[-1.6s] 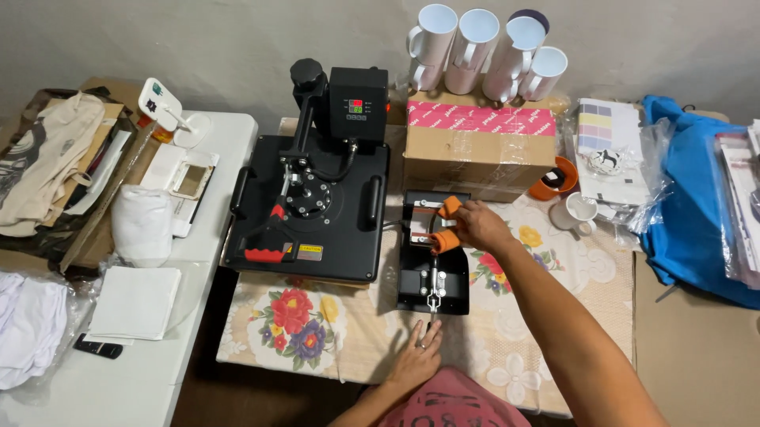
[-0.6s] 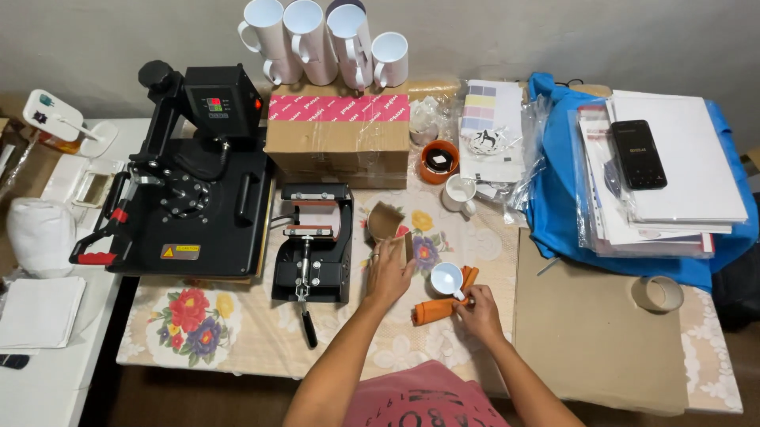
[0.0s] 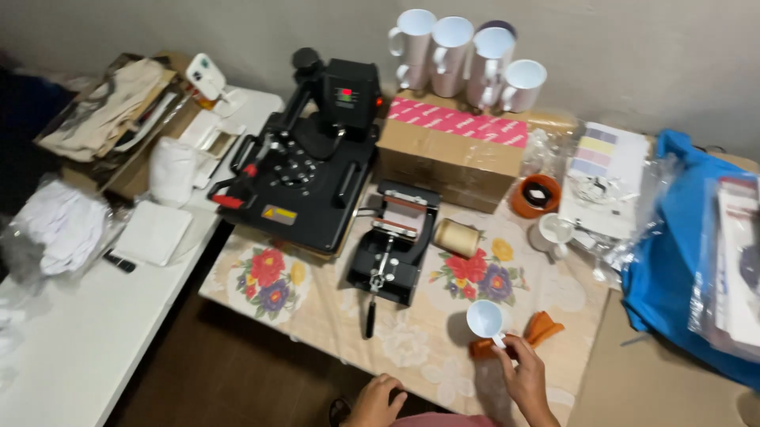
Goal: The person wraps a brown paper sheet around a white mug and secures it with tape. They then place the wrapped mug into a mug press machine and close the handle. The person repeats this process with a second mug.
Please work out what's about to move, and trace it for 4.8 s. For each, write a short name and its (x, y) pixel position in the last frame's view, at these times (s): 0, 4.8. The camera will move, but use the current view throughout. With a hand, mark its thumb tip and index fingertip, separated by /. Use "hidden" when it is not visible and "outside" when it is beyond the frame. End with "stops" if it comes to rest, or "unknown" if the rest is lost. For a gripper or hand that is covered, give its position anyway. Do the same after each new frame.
white mug: (521, 87) (547, 129)
orange cloth: (526, 336) (561, 414)
left hand: (406, 393)/(402, 391) (505, 134)/(507, 140)
right hand: (494, 348)/(498, 344) outside/(558, 419)

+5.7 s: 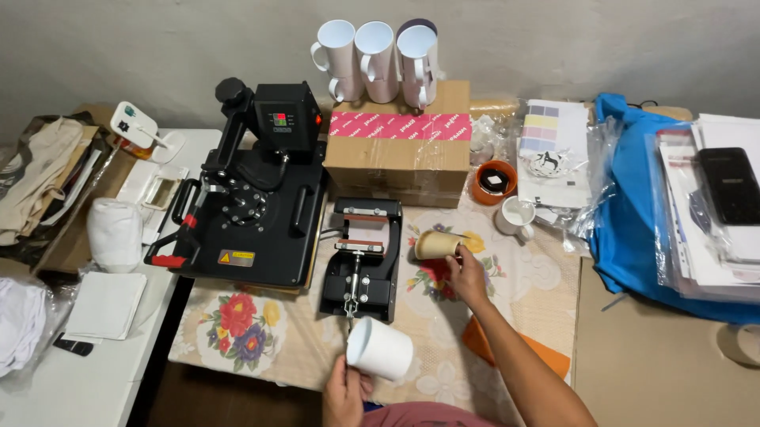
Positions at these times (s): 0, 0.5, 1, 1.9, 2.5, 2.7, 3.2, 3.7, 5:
white mug: (380, 349) (432, 287) (459, 322) (478, 340) (481, 356) (482, 369) (483, 368) (486, 375) (498, 375)
curled brown paper sheet: (437, 246) (489, 319) (484, 334) (492, 365) (501, 381) (496, 406) (501, 399) (505, 400) (524, 397)
left hand: (352, 367)/(364, 368) (393, 285)/(396, 277) (436, 320)/(425, 325) (458, 324)/(446, 324) (477, 337)/(469, 338) (476, 335)/(469, 341) (477, 340)/(468, 348) (479, 347)/(470, 334) (514, 406)/(499, 374)
right hand: (449, 257)/(451, 251) (504, 326)/(498, 326) (505, 313)/(503, 292) (476, 357)/(479, 309) (488, 363)/(472, 326) (501, 366)/(475, 328) (509, 353)/(479, 323) (519, 358)/(479, 321) (508, 374)/(479, 327)

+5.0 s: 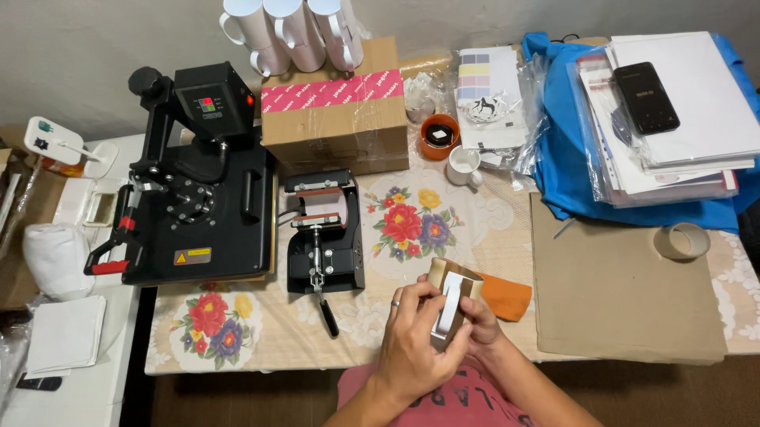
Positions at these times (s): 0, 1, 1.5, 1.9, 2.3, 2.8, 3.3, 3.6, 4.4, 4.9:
white mug: (452, 304) (452, 310) (450, 309) (451, 312) (438, 311) (395, 302) (340, 280) (335, 281) (390, 280) (399, 280)
curled brown paper sheet: (456, 302) (457, 311) (454, 309) (452, 313) (441, 312) (400, 301) (336, 283) (330, 283) (383, 283) (392, 283)
left hand: (467, 324)/(450, 301) (442, 326)/(439, 329) (454, 331)/(436, 333) (428, 309)/(411, 287) (429, 316)/(423, 259) (378, 289)/(392, 269) (332, 275)/(357, 257) (331, 280)/(357, 258) (389, 281)/(407, 258) (400, 281)/(408, 257)
right hand: (463, 302)/(434, 268) (471, 293)/(437, 270) (464, 296)/(440, 265) (466, 299)/(431, 273) (442, 298)/(421, 271) (392, 266)/(396, 232) (349, 309)/(350, 281) (348, 305)/(345, 282) (412, 306)/(405, 290) (422, 308)/(416, 292)

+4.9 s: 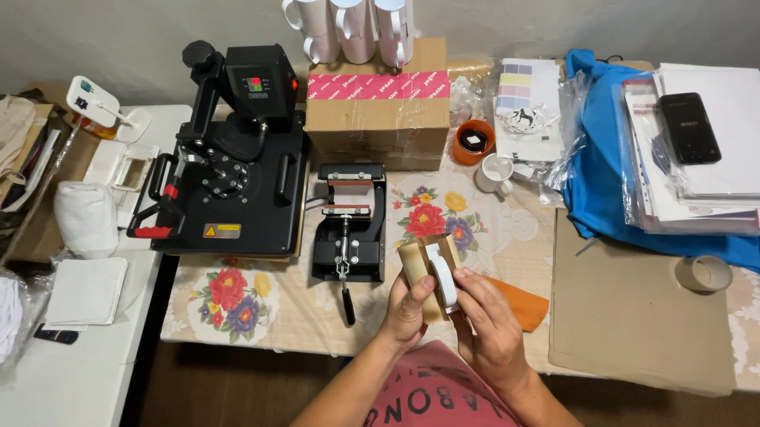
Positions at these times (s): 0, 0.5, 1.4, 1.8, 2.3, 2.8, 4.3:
white mug: (432, 278) (401, 264) (364, 254) (364, 262) (371, 266) (372, 264) (364, 264)
curled brown paper sheet: (425, 280) (394, 267) (365, 265) (366, 273) (375, 277) (376, 277) (363, 273)
left hand: (433, 278)/(439, 256) (410, 268)/(408, 242) (375, 271)/(369, 229) (380, 280)/(377, 235) (389, 288)/(380, 239) (391, 285)/(380, 239) (378, 284)/(387, 245)
right hand: (457, 307)/(453, 291) (412, 303)/(419, 280) (387, 275)/(396, 266) (394, 277)/(402, 265) (403, 286)/(408, 286) (403, 279)/(408, 283) (385, 290)/(401, 271)

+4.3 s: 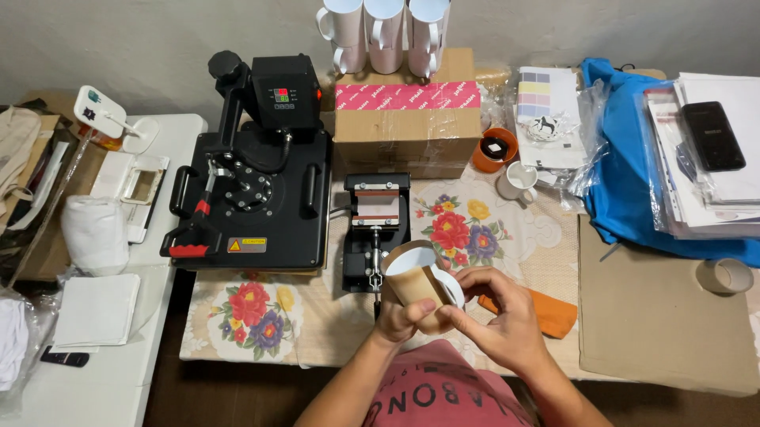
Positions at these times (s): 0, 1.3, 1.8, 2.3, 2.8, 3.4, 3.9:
white mug: (417, 282) (445, 290) (395, 283) (343, 279) (346, 287) (390, 254) (426, 253)
curled brown paper sheet: (417, 291) (449, 312) (394, 305) (376, 283) (357, 259) (384, 275) (425, 273)
left hand: (433, 302)/(436, 261) (477, 316)/(455, 261) (419, 313)/(406, 251) (362, 312)/(358, 244) (366, 319)/(363, 251) (402, 298)/(389, 215) (337, 133)/(299, 111)
right hand: (443, 309)/(458, 289) (474, 310)/(475, 287) (424, 300)/(429, 292) (373, 294)/(380, 291) (381, 304)/(389, 295) (412, 273)/(424, 269) (442, 274)/(451, 275)

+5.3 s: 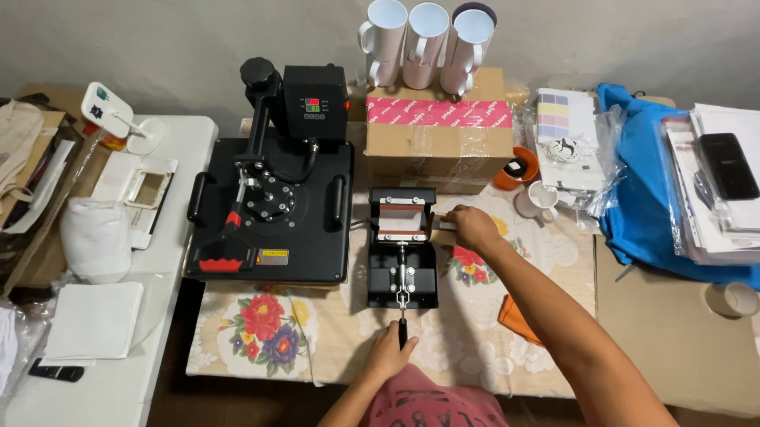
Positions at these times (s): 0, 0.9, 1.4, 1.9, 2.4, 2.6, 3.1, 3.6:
white mug: (445, 229) (436, 225) (433, 222) (432, 223) (426, 222) (420, 222) (399, 223) (406, 217)
curled brown paper sheet: (444, 231) (435, 228) (432, 226) (431, 226) (425, 224) (419, 225) (398, 223) (405, 214)
left hand: (417, 338)/(401, 332) (409, 331)/(401, 330) (409, 330)/(400, 331) (410, 330)/(401, 332) (409, 331)/(400, 330) (411, 333)/(401, 333) (410, 339)/(400, 331) (425, 341)/(410, 315)
right hand: (459, 229)/(447, 223) (454, 229)/(438, 221) (451, 227)/(433, 218) (451, 228)/(431, 220) (419, 230)/(420, 219) (415, 231)/(415, 218) (418, 225)/(400, 219) (430, 220)/(426, 205)

